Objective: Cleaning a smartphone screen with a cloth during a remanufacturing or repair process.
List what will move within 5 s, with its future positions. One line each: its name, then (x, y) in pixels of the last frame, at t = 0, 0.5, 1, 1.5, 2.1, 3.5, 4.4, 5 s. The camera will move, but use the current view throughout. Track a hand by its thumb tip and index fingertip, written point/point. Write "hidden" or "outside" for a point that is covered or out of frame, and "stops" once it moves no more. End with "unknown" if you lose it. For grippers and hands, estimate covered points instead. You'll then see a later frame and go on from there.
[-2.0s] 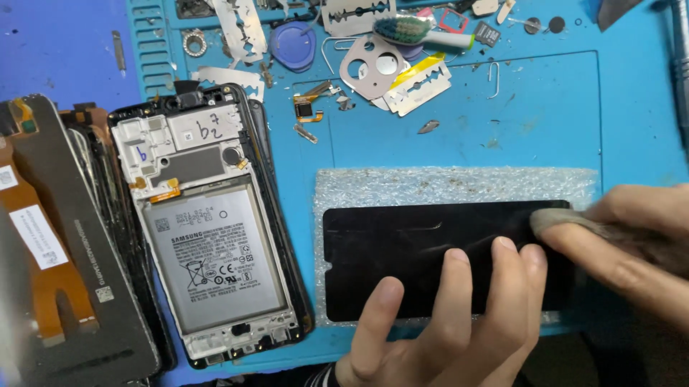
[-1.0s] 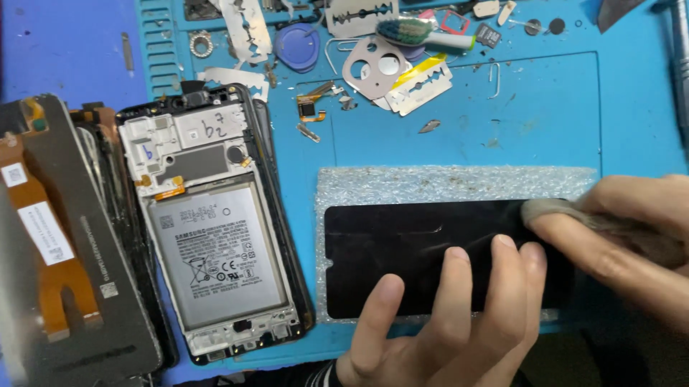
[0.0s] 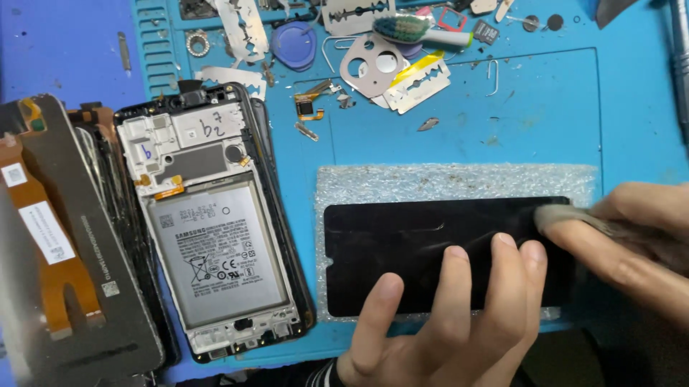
grey cleaning cloth: (607, 228) (605, 232) (603, 229) (597, 221) (605, 232) (601, 224) (587, 223) (615, 228)
left hand: (530, 260)/(528, 248) (518, 255)/(528, 242) (518, 256)/(525, 243) (519, 266)/(521, 270) (511, 271)/(519, 273) stops
right hand: (557, 255)/(552, 251) (561, 257)/(542, 251) (559, 261)/(538, 254) (553, 246)/(554, 261) (556, 256)/(545, 258) (550, 250)/(557, 263) (542, 247)/(542, 258) (577, 269)/(549, 252)

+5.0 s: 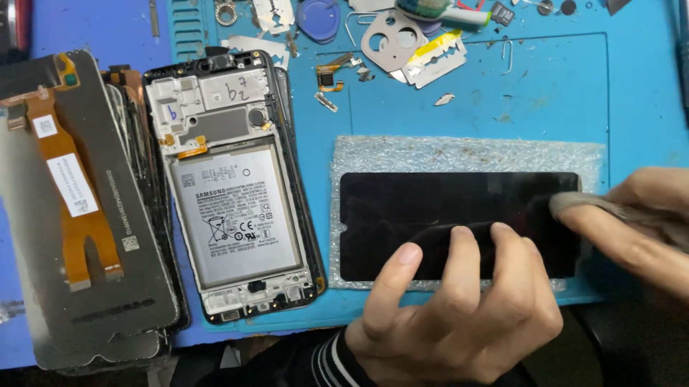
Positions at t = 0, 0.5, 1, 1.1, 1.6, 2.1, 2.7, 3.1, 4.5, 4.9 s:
grey cleaning cloth: (619, 212) (604, 204) (597, 201) (612, 217) (619, 226) (620, 207) (614, 212) (609, 208) (599, 203) (605, 209)
right hand: (581, 252)/(554, 236) (568, 238)/(542, 225) (561, 233)/(539, 229) (560, 240)/(546, 240) (568, 247)/(557, 251) (580, 251)/(556, 231) (567, 242)/(552, 233) (559, 227)/(561, 240) (574, 260)/(535, 224) (575, 260)/(545, 220)

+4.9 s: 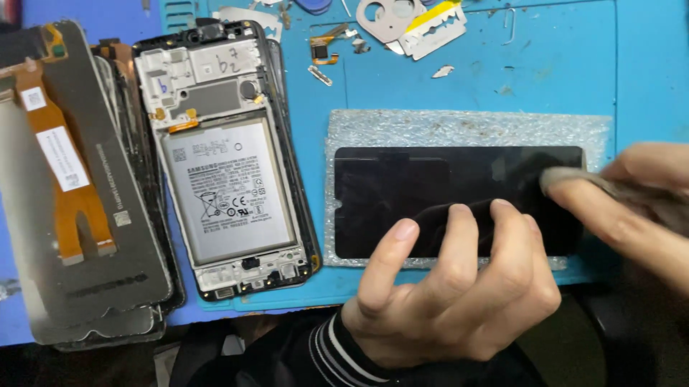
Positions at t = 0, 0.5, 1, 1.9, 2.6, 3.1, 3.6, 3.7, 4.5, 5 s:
grey cleaning cloth: (614, 189) (603, 185) (617, 195) (586, 193) (619, 188) (619, 190) (619, 198) (614, 189) (610, 190) (612, 198)
left hand: (520, 227)/(520, 226) (518, 224)/(518, 228) (519, 225)/(521, 229) (524, 228)/(524, 229) (522, 230)/(524, 230) (512, 226)/(515, 229) (510, 222)/(514, 227) stops
right hand: (581, 243)/(550, 202) (552, 205)/(559, 238) (568, 218)/(550, 218) (552, 220)/(534, 218) (575, 236)/(540, 203) (582, 242)/(541, 203) (580, 246)/(542, 212) (586, 242)/(549, 208) (590, 244)/(543, 199) (577, 245)/(542, 213)

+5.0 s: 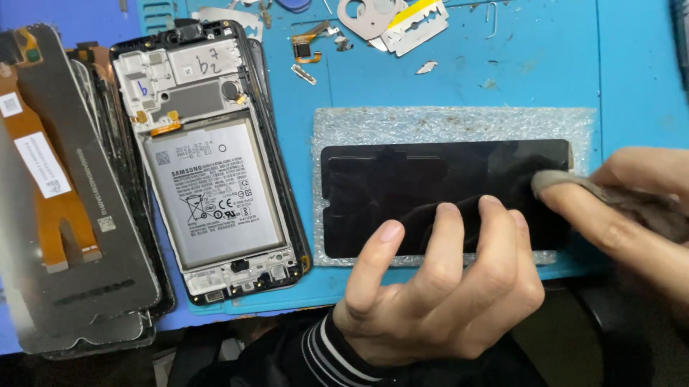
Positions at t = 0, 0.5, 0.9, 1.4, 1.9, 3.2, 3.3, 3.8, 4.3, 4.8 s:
grey cleaning cloth: (606, 196) (613, 208) (613, 177) (604, 171) (609, 181) (599, 181) (611, 189) (610, 182) (603, 184) (601, 177)
left hand: (506, 217)/(510, 226) (505, 215)/(512, 227) (507, 211)/(510, 227) (496, 217)/(512, 222) (488, 216)/(520, 218) (497, 218)/(511, 227) (498, 214)/(511, 225) (501, 219)/(509, 230) (496, 220)/(511, 230) (497, 227)/(509, 233)
right hand: (573, 242)/(537, 211) (570, 244)/(544, 221) (581, 230)/(547, 188) (576, 227)/(542, 182) (573, 230)/(546, 190) (571, 237)/(541, 204) (572, 235)/(557, 207) (580, 232)/(547, 192) (580, 233)/(554, 192) (574, 230)/(550, 195)

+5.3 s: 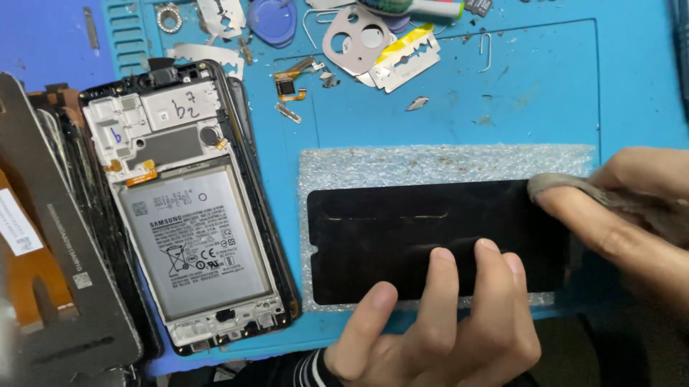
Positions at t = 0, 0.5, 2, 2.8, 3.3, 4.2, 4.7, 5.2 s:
grey cleaning cloth: (603, 198) (604, 198) (631, 202) (625, 194) (629, 195) (607, 198) (602, 200) (608, 201)
left hand: (500, 262)/(512, 275) (506, 265)/(517, 277) (508, 254)/(522, 269) (510, 260)/(529, 265) stops
right hand: (575, 248)/(539, 213) (567, 251)/(535, 208) (590, 259)/(552, 216) (581, 237)/(555, 215) (583, 241)/(559, 217) (561, 222)/(560, 239) (561, 222)/(566, 234) (574, 221)/(566, 226)

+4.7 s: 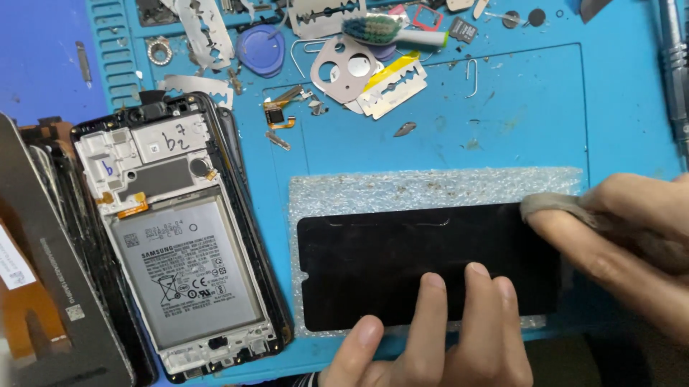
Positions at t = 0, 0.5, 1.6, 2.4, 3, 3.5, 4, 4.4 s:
grey cleaning cloth: (592, 218) (599, 219) (601, 219) (608, 222) (612, 221) (609, 228) (604, 225) (624, 227)
left hand: (491, 280)/(514, 288) (496, 281)/(515, 291) (488, 278)/(510, 292) (494, 286)/(516, 294) (501, 290)/(519, 299) (493, 282)/(512, 298) (493, 283)/(511, 297) (502, 294)/(522, 299)
right hand: (553, 240)/(558, 252) (566, 239)/(558, 243) (568, 261)/(544, 240) (569, 253)/(558, 254) (568, 261)/(551, 244) (558, 245)/(560, 258) (557, 253)/(556, 256) (590, 269)/(550, 248)

